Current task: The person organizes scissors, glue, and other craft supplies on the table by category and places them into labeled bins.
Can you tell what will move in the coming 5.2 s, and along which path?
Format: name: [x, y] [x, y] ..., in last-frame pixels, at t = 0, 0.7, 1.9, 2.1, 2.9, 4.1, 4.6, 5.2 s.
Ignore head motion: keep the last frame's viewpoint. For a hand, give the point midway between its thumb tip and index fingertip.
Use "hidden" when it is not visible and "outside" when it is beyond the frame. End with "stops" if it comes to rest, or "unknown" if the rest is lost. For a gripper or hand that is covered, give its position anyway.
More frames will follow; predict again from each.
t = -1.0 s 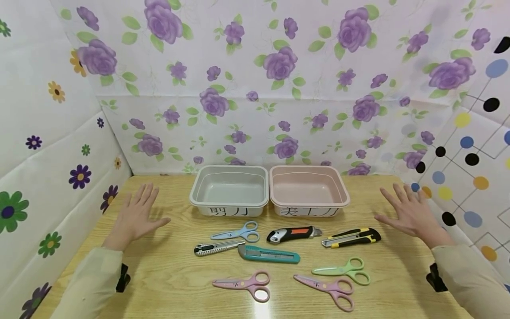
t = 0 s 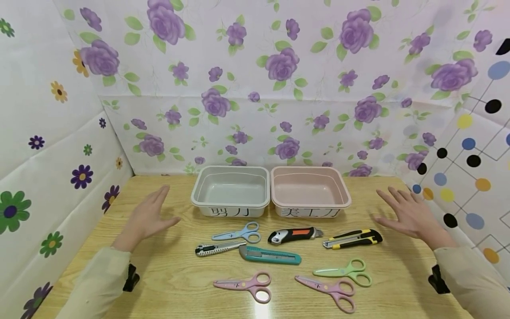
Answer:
left hand: [173, 201] [188, 200] [198, 197] stops
right hand: [370, 204] [367, 207] [356, 218] [353, 224] [353, 236] [355, 255] [353, 259] [351, 263]

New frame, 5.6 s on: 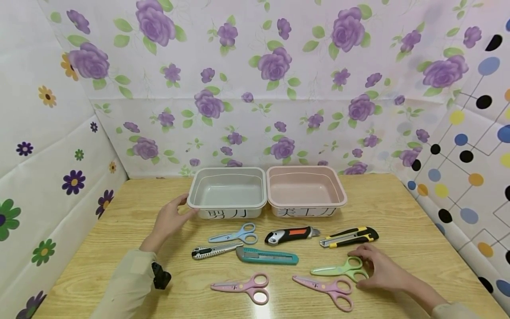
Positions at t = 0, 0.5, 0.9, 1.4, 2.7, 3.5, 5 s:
light green scissors: [343, 269] [345, 268] [346, 265] [347, 263] [343, 259] [326, 244] [287, 215]
right hand: [345, 265] [347, 263] [348, 260] [349, 257] [346, 247] [329, 233] [292, 206]

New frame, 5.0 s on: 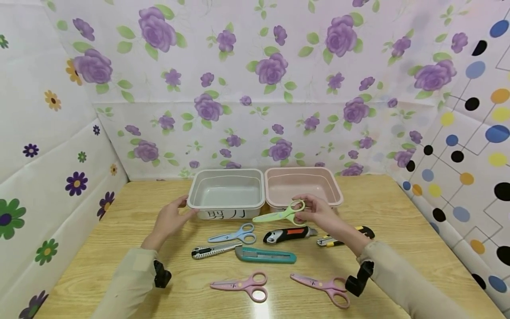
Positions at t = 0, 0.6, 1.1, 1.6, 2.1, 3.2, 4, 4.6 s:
light green scissors: [284, 214] [272, 206] [264, 200] [260, 196] [256, 195] [249, 193] [243, 196] [243, 197]
right hand: [289, 205] [278, 196] [270, 191] [265, 187] [262, 187] [252, 184] [245, 186] [244, 188]

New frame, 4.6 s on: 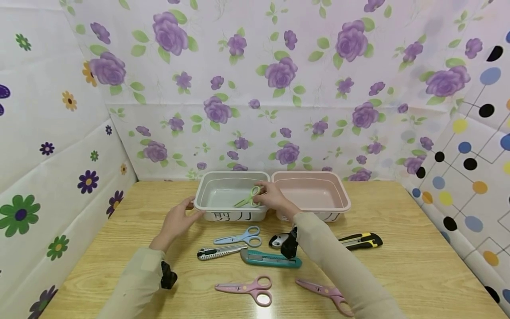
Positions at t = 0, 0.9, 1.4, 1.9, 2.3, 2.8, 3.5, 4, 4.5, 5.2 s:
right hand: [250, 190] [251, 188] [251, 189] [253, 185] [257, 186] [274, 196] [298, 215] [313, 235] [323, 255] [330, 281]

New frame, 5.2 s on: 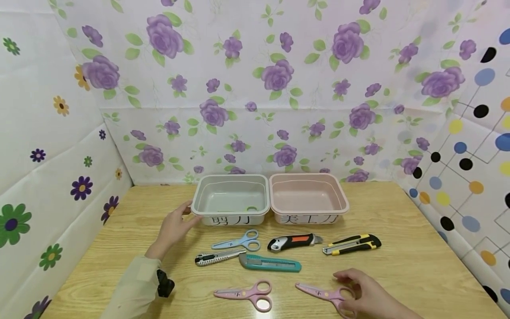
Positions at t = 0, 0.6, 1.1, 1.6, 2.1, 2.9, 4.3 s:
pink scissors with lilac blades: [331, 296] [331, 295] [332, 294] [331, 291] [330, 287] [319, 266] [295, 239]
right hand: [330, 284] [331, 296] [333, 299] [331, 294] [331, 288] [324, 268] [298, 240]

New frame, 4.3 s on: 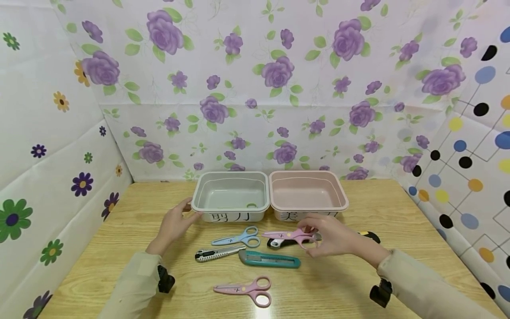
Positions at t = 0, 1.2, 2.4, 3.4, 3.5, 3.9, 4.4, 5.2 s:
pink scissors with lilac blades: [295, 236] [280, 211] [266, 202] [258, 198] [258, 199] [257, 200] [254, 199] [252, 199]
right hand: [298, 237] [283, 213] [269, 202] [260, 198] [259, 198] [257, 199] [253, 197] [249, 196]

